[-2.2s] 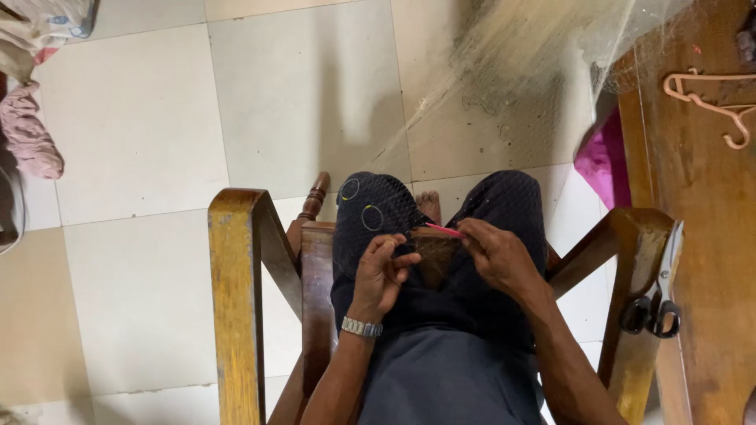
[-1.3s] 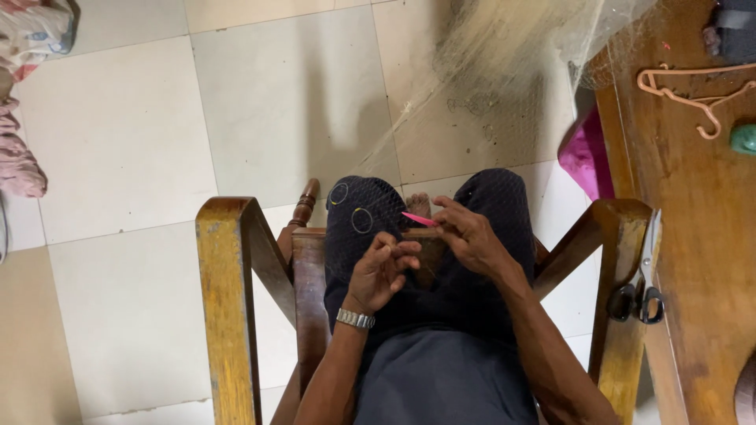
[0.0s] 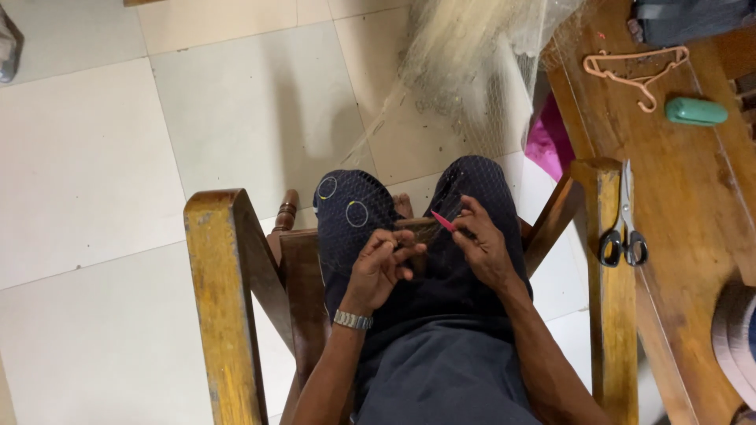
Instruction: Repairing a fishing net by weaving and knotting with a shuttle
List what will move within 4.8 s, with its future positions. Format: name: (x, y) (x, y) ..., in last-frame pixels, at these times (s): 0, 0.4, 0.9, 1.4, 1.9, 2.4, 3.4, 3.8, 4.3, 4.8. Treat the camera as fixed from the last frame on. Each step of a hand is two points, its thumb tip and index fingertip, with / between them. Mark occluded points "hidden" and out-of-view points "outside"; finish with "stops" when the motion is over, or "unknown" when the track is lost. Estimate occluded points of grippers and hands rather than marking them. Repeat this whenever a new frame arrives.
pink netting shuttle: (448, 226) (477, 223) (397, 256) (403, 283) (417, 288) (395, 277) (396, 274) (408, 270) (439, 270) (456, 282)
translucent fishing net with rings: (439, 124) (454, 121) (470, 123) (451, 123) (460, 111) (448, 99) (455, 96) (463, 96) (475, 97) (510, 97)
left hand: (389, 244)/(392, 245) (389, 243)/(393, 244) (392, 236)/(393, 238) (395, 239)/(394, 241) (422, 244)/(421, 245) (403, 230)/(401, 233) (408, 229)/(407, 231) (421, 226)/(420, 229) (443, 225)/(442, 227) (461, 239)/(456, 242)
right hand: (454, 234)/(452, 228) (481, 232)/(476, 226) (417, 277)/(418, 273) (509, 257)/(510, 259) (557, 261)/(557, 265) (546, 255)/(542, 258) (521, 282)/(517, 281) (512, 266)/(504, 264) (540, 256)/(525, 264) (540, 259)/(533, 249)

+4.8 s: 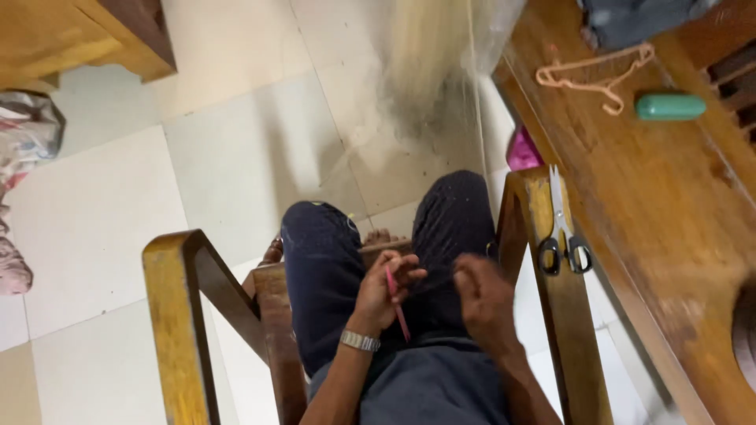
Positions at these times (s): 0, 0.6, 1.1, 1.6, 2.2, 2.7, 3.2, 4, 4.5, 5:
pink netting shuttle: (397, 302) (408, 289) outside hidden hidden hidden (324, 312) (406, 263) (383, 262) (241, 217)
translucent fishing net with rings: (431, 124) (426, 132) (417, 143) (419, 143) (420, 143) (425, 143) (424, 140) (412, 138) (411, 137) (423, 141)
left hand: (400, 260)/(396, 262) (402, 263)/(399, 266) (395, 267)/(396, 269) (392, 269)/(395, 269) (398, 276)/(389, 272) (401, 294)/(395, 274) (396, 281)/(394, 272) (398, 273)/(399, 262) (398, 281)/(396, 274) (387, 287)/(384, 277)
right hand: (461, 273)/(455, 264) (401, 306)/(403, 279) (348, 398)/(338, 406) outside outside outside (362, 313)/(348, 309) (430, 258)/(416, 259) (398, 265)/(393, 258) (260, 226)/(253, 223)

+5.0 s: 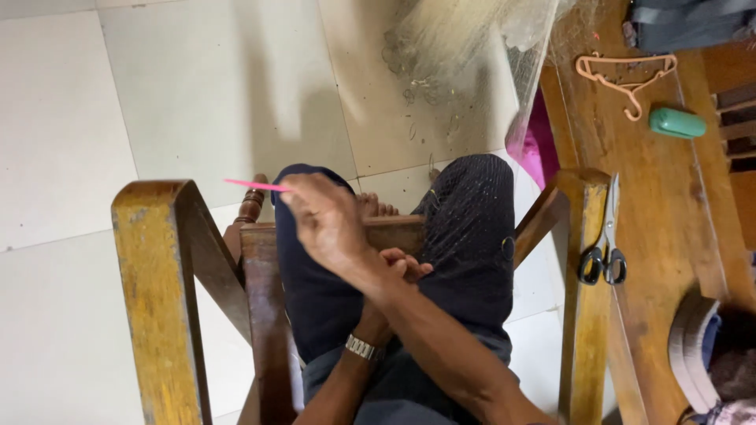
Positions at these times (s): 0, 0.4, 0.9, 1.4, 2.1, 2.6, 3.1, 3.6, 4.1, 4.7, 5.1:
pink netting shuttle: (262, 185) (226, 184) (218, 212) (345, 205) (424, 260) (433, 256) (433, 264) (429, 269) (456, 274) (234, 211) (215, 240)
translucent fishing net with rings: (467, 109) (458, 106) (460, 106) (463, 107) (472, 102) (472, 101) (471, 98) (472, 101) (476, 102) stops
left hand: (402, 267)/(400, 256) (391, 260)/(394, 253) (406, 265)/(404, 262) (406, 256)/(404, 258) (417, 258)/(416, 261) (414, 254)/(413, 257) (408, 248)/(406, 254) (410, 249)/(407, 256) (411, 248)/(407, 254) (401, 238)/(403, 244) (400, 235)/(402, 241)
right hand: (286, 198)/(278, 194) (253, 191)/(244, 186) (248, 214)/(238, 209) (375, 216)/(368, 205) (427, 261)/(422, 252) (431, 257)/(428, 255) (451, 274)/(440, 257) (447, 282)/(439, 265) (468, 283)/(458, 277) (285, 223)/(274, 222) (274, 252)/(258, 246)

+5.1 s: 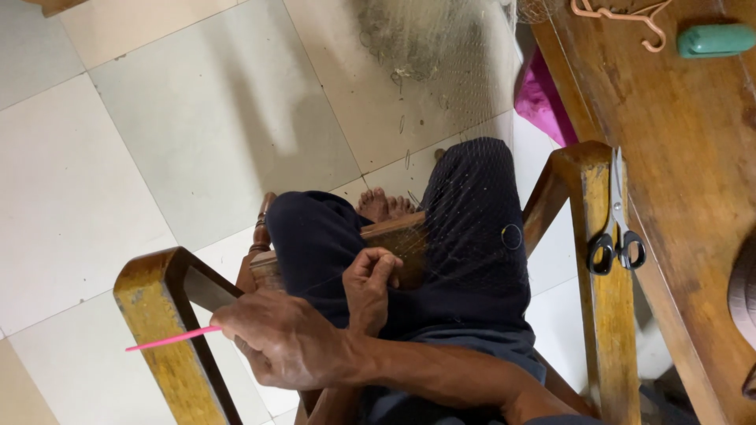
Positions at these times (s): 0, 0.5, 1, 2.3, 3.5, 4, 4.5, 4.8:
pink netting shuttle: (177, 338) (434, 232) (440, 280) (430, 258) hidden (224, 409) (452, 270) (437, 270)
left hand: (390, 255)/(393, 261) (403, 264)/(401, 267) (413, 268)/(413, 272) (431, 270)/(434, 275) (412, 276)/(414, 284) (410, 273)/(416, 286) (417, 260)/(426, 277) (424, 264)/(431, 279)
right hand: (241, 328)/(221, 331) (450, 245)/(446, 235) (459, 289)/(452, 278) (448, 272)/(444, 256) outside (291, 380)/(274, 379) (474, 271)/(466, 266) (454, 276)/(451, 263)

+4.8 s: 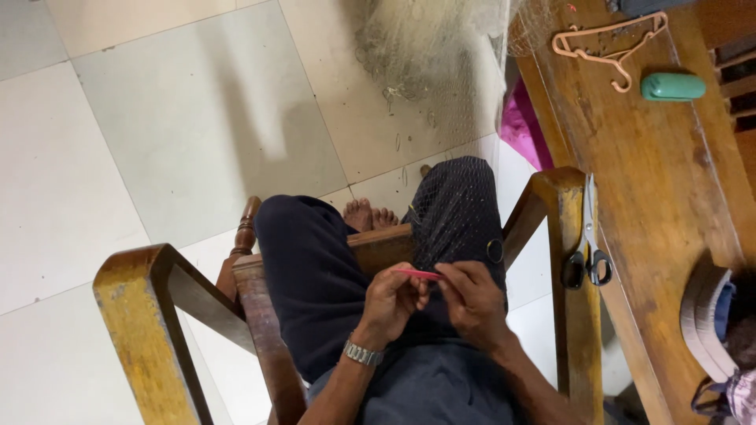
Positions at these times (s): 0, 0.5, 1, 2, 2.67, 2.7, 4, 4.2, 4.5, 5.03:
pink netting shuttle: (423, 274) hidden hidden hidden outside outside (443, 387) (447, 394) (403, 344) (394, 323)
translucent fishing net with rings: (443, 111) (453, 119) (459, 126) (453, 132) (449, 136) (449, 136) (451, 123) (454, 122) (420, 120) (432, 110)
left hand: (410, 268)/(416, 283) (418, 276)/(423, 296) (426, 285)/(432, 278) (438, 284)/(447, 282) (391, 310)/(398, 311) (391, 309)/(397, 310) (403, 227)/(434, 236) (383, 203)/(385, 202) (277, 230)/(285, 233) (324, 227)/(322, 231)
right hand: (438, 280)/(436, 267) outside (430, 367)/(432, 382) unknown

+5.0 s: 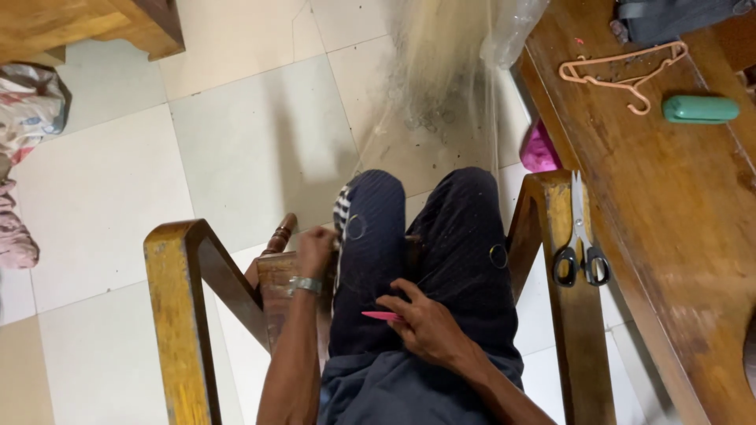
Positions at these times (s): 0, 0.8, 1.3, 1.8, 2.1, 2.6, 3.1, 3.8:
pink netting shuttle: (383, 315) (380, 300) (381, 308) (342, 350) (335, 346) (303, 341) (291, 351) (252, 356)
translucent fishing net with rings: (435, 130) (434, 124) (431, 125) (426, 125) (419, 126) (414, 129) (407, 126) (392, 120)
left hand: (334, 233)/(334, 238) (325, 247)/(328, 249) (303, 237)/(308, 224) (407, 301)/(408, 285) (401, 246)/(403, 233) (416, 244)/(405, 231) (410, 248)/(400, 242) (401, 249)/(390, 247)
right hand: (392, 322)/(379, 300) (388, 310)/(379, 283) (388, 320)/(382, 288) (359, 349)/(345, 335) (353, 346)/(339, 331) (325, 337)/(310, 327) (314, 344)/(297, 334) (277, 343)/(259, 332)

